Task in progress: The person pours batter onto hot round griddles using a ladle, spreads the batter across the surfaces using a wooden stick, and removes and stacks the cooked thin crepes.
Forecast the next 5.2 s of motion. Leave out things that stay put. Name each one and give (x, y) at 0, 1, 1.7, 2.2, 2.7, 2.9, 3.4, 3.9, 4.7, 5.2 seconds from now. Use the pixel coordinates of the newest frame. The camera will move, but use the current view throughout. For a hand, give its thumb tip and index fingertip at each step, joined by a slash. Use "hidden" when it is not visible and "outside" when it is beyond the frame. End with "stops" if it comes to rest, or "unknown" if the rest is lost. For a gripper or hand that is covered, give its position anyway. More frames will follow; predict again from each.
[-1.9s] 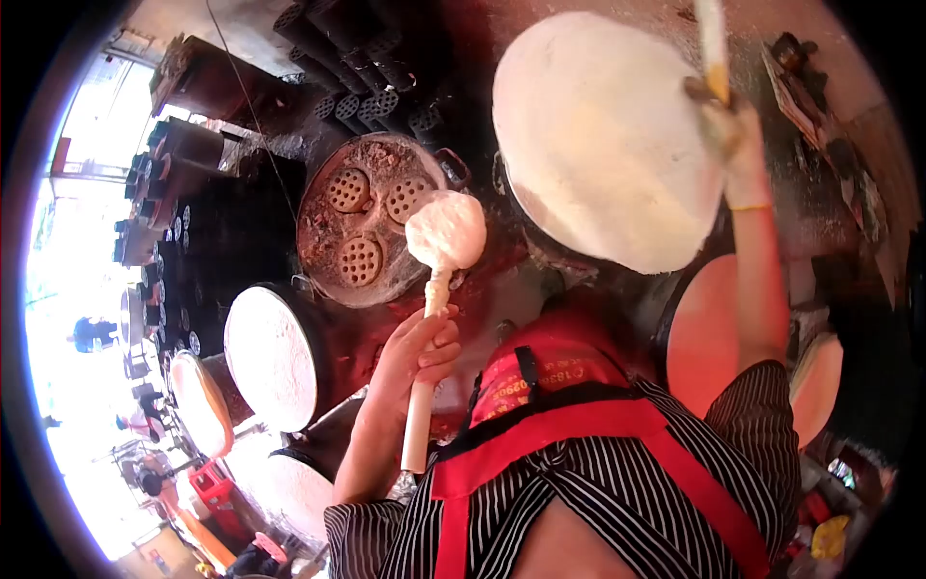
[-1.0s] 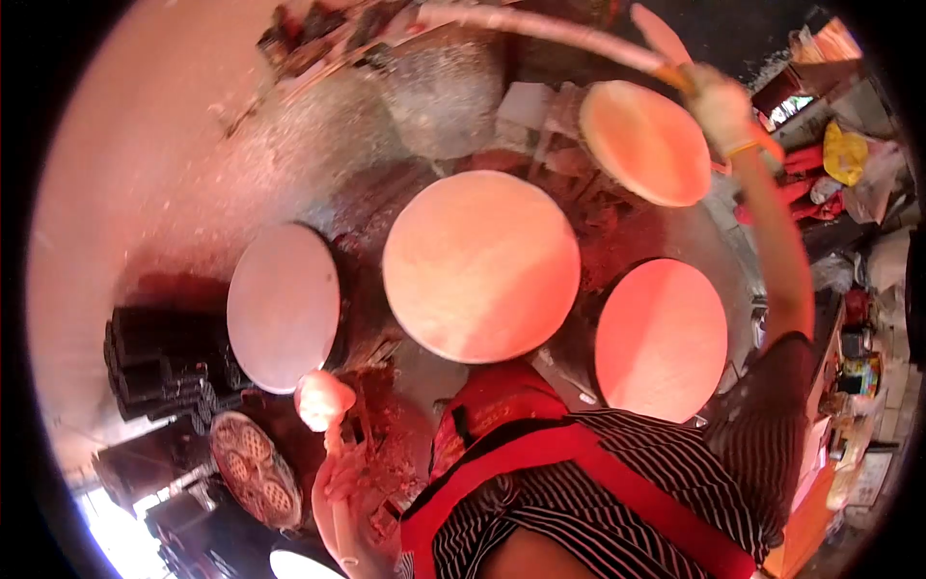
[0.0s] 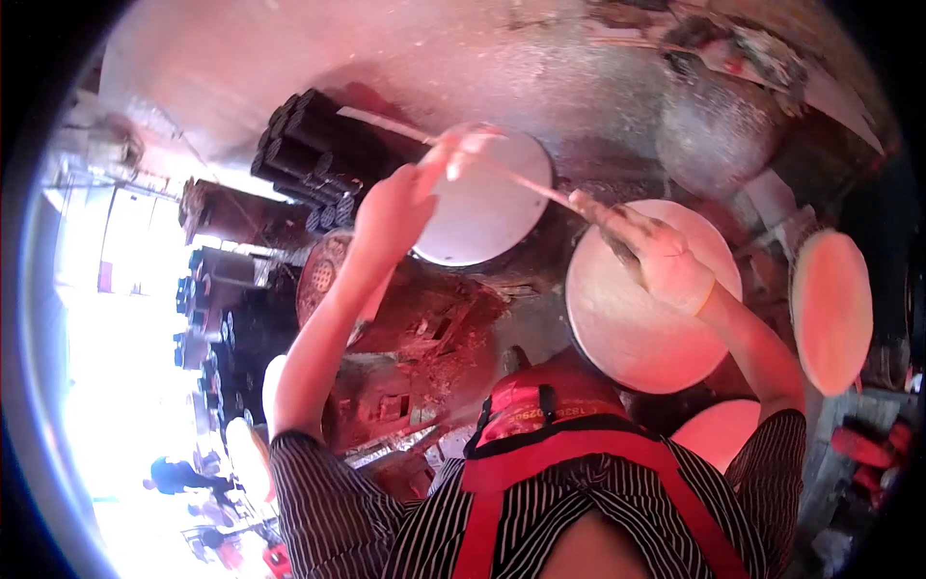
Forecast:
metal ladle with pale handle: (431, 177) (395, 173) (338, 280) (352, 290) (364, 302) (365, 301) (385, 328) (379, 308) (305, 374) (321, 374)
long flat wooden stick: (543, 191) (492, 229) (493, 230) (457, 219) (467, 218) (514, 189) (499, 176) (509, 229) (391, 250) (443, 294)
left hand: (427, 196)/(427, 177) (398, 183)/(407, 190) (347, 288)/(351, 300) (360, 295)/(373, 297) (373, 308)/(384, 302) (370, 305)/(389, 302) (391, 332)/(409, 330) (377, 314)/(399, 318) (309, 386)/(324, 390) (325, 386)/(340, 390)
right hand: (621, 238)/(597, 193) (482, 247)/(496, 235) (483, 239)/(489, 230) (467, 229)/(465, 225) (493, 233)/(479, 220) (526, 200)/(520, 190) (518, 187)/(512, 185) (518, 252)/(519, 241) (388, 255)/(391, 246) (436, 301)/(443, 290)

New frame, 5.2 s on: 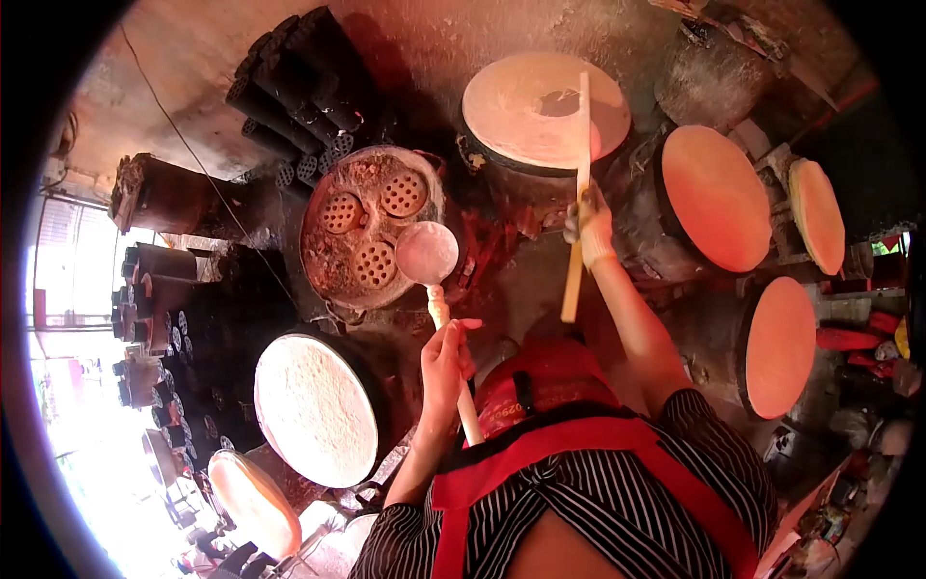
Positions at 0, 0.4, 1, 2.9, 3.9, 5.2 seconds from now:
metal ladle with pale handle: (438, 307) (480, 285) (565, 241) (528, 136) (483, 424) (479, 534)
long flat wooden stick: (583, 185) (601, 176) (639, 141) (593, 173) (475, 213) (264, 400)
thin round crepe: (315, 410) (315, 410) (315, 410) (315, 410) (315, 410) (336, 388)
left hand: (454, 322)/(476, 323) (496, 301)/(517, 302) (582, 256)/(589, 254) (539, 131)/(533, 139) (495, 417)/(498, 419) (490, 531)/(477, 524)
right hand: (578, 192)/(578, 182) (612, 194)/(605, 180) (650, 149)/(641, 143) (611, 190)/(598, 190) (517, 236)/(509, 228) (263, 380)/(262, 385)

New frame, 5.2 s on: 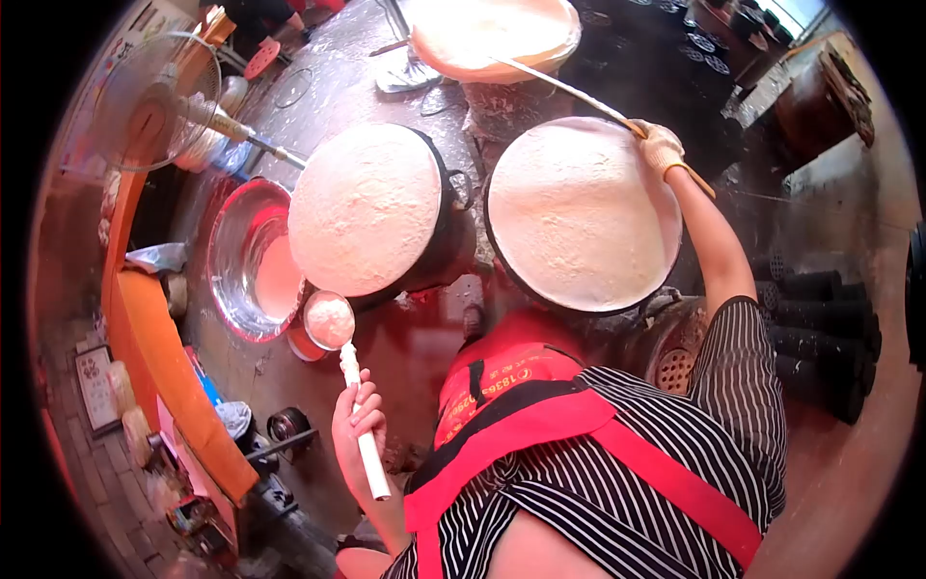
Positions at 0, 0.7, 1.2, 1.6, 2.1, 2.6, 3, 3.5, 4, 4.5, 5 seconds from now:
metal ladle with pale handle: (350, 368) (353, 338) (349, 335) (358, 316) (396, 294) (390, 310) (393, 328) (378, 350) (320, 320) (256, 280) (270, 291)
long flat wooden stick: (613, 114) (577, 87) (641, 76) (576, 202) (407, 333) (422, 346) (426, 359) (411, 380) (349, 348) (287, 298) (299, 310)
thin round crepe: (583, 214) (590, 210) (582, 215) (582, 215) (582, 215) (584, 218) (583, 218) (560, 133) (500, 29) (516, 22) (499, 22)
left hand: (350, 384)/(364, 373) (353, 359)/(368, 347) (351, 355)/(364, 344) (346, 331)/(373, 330) (388, 311)/(403, 308) (384, 326)/(400, 319) (391, 345)/(403, 335) (380, 370)/(392, 357) (322, 338)/(334, 327) (255, 295)/(267, 286) (265, 309)/(280, 299)
right hand: (638, 132)/(631, 123) (625, 123)/(628, 121) (653, 98)/(663, 102) (582, 238)/(581, 215) (510, 346)/(506, 293) (647, 294)/(632, 271) (648, 260)/(645, 254) (602, 97)/(593, 80) outside (569, 30)/(575, 40) (561, 23)/(572, 43)

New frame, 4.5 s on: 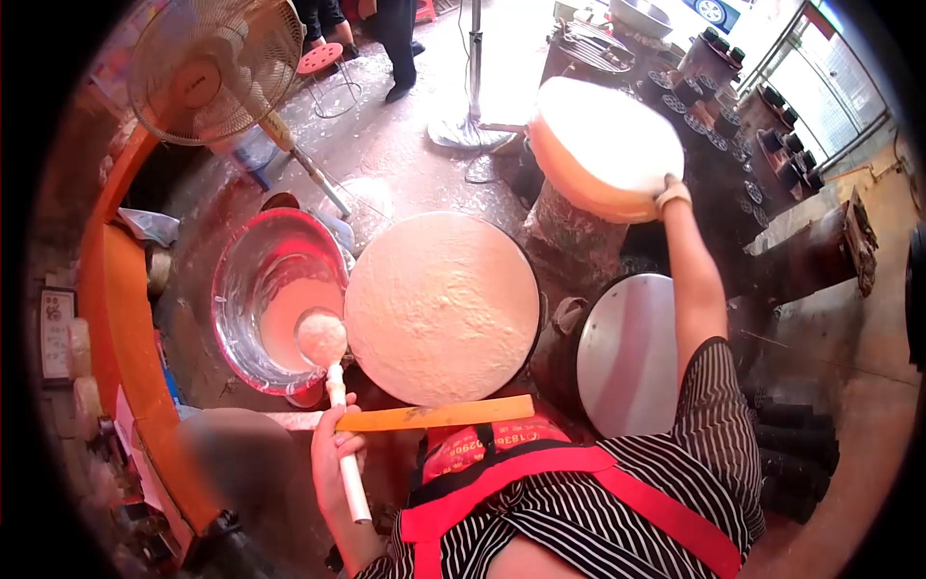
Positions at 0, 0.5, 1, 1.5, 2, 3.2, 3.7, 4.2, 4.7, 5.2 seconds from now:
metal ladle with pale handle: (337, 388) (366, 414) (334, 376) (313, 389) (373, 521) outside outside outside outside outside
long flat wooden stick: (379, 420) (405, 443) (335, 410) (495, 444) outside outside outside outside outside outside
thin round crepe: (609, 138) (613, 146) (593, 164) stops
left hand: (337, 407)/(349, 396) (362, 437)/(377, 423) (340, 392)/(347, 387) (323, 408)/(317, 406) (375, 533)/(369, 528) outside outside outside outside outside
right hand: (662, 172)/(660, 180) (679, 186)/(676, 203) (387, 435)/(378, 386) (446, 473)/(452, 482) outside outside outside outside outside outside

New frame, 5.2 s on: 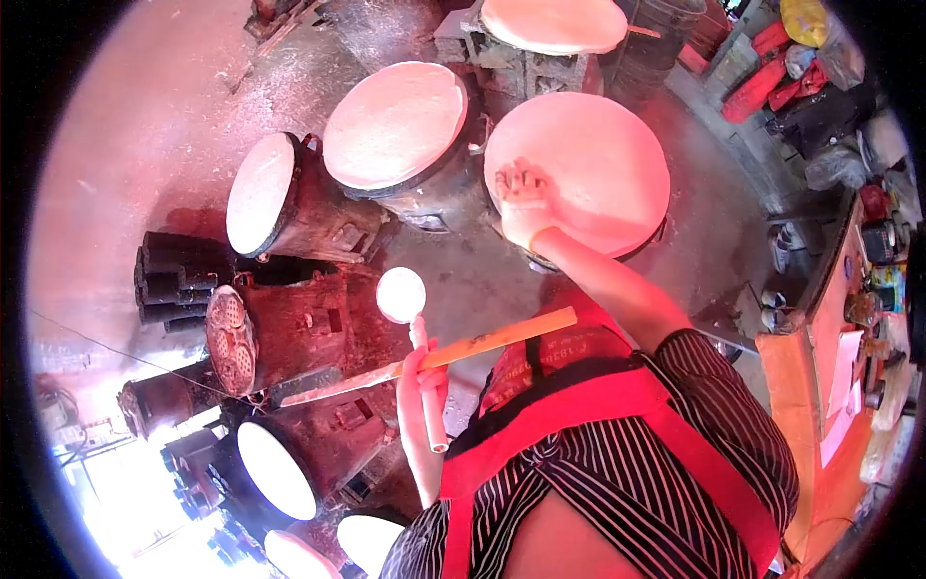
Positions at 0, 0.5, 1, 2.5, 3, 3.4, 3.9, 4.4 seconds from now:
metal ladle with pale handle: (418, 336) (415, 341) (421, 331) (426, 320) (439, 447) (524, 535) (539, 541) (534, 516)
long flat wooden stick: (431, 359) (431, 363) (435, 357) (459, 335) (452, 472) (465, 523) (499, 567) (501, 528)
thin round crepe: (577, 174) (609, 152) (763, 175) (551, 9) hidden hidden hidden hidden
left hand: (418, 351)/(429, 342) (415, 355)/(426, 349) (419, 346)/(430, 340) (430, 350)/(441, 327) (434, 444)/(448, 432) (522, 527)/(523, 525) (545, 539)/(544, 541) (539, 511)/(541, 509)
right hand: (497, 204)/(510, 177) (635, 142)/(625, 131) (814, 178)/(799, 161) (607, 28)/(619, 37) (464, 402)/(429, 428) (462, 519)/(463, 512) (492, 569)/(496, 563) (497, 524)/(494, 530)

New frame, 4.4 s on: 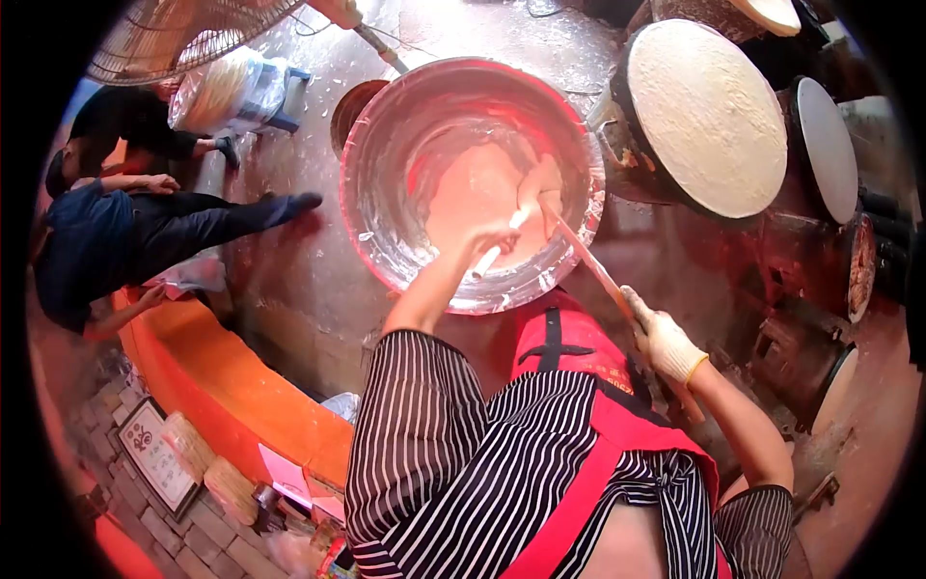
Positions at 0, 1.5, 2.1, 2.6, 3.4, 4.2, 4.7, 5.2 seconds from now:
metal ladle with pale handle: (518, 220) (518, 400) outside (621, 559) (671, 520) (664, 474) (625, 489) (608, 495)
long flat wooden stick: (622, 304) (603, 467) outside (571, 565) (620, 535) (621, 555) (602, 555) (609, 556)
left hand: (520, 236)/(519, 237) (518, 404)/(502, 404) outside (613, 559)/(620, 556) (649, 522)/(648, 517) (642, 481)/(640, 476) (604, 499)/(607, 489) (591, 506)/(593, 492)
right hand: (639, 325)/(628, 288) (574, 495)/(598, 491) outside (557, 559)/(563, 567) (622, 530)/(622, 533) (609, 555)/(617, 552) (586, 561)/(597, 556) (588, 562)/(603, 556)

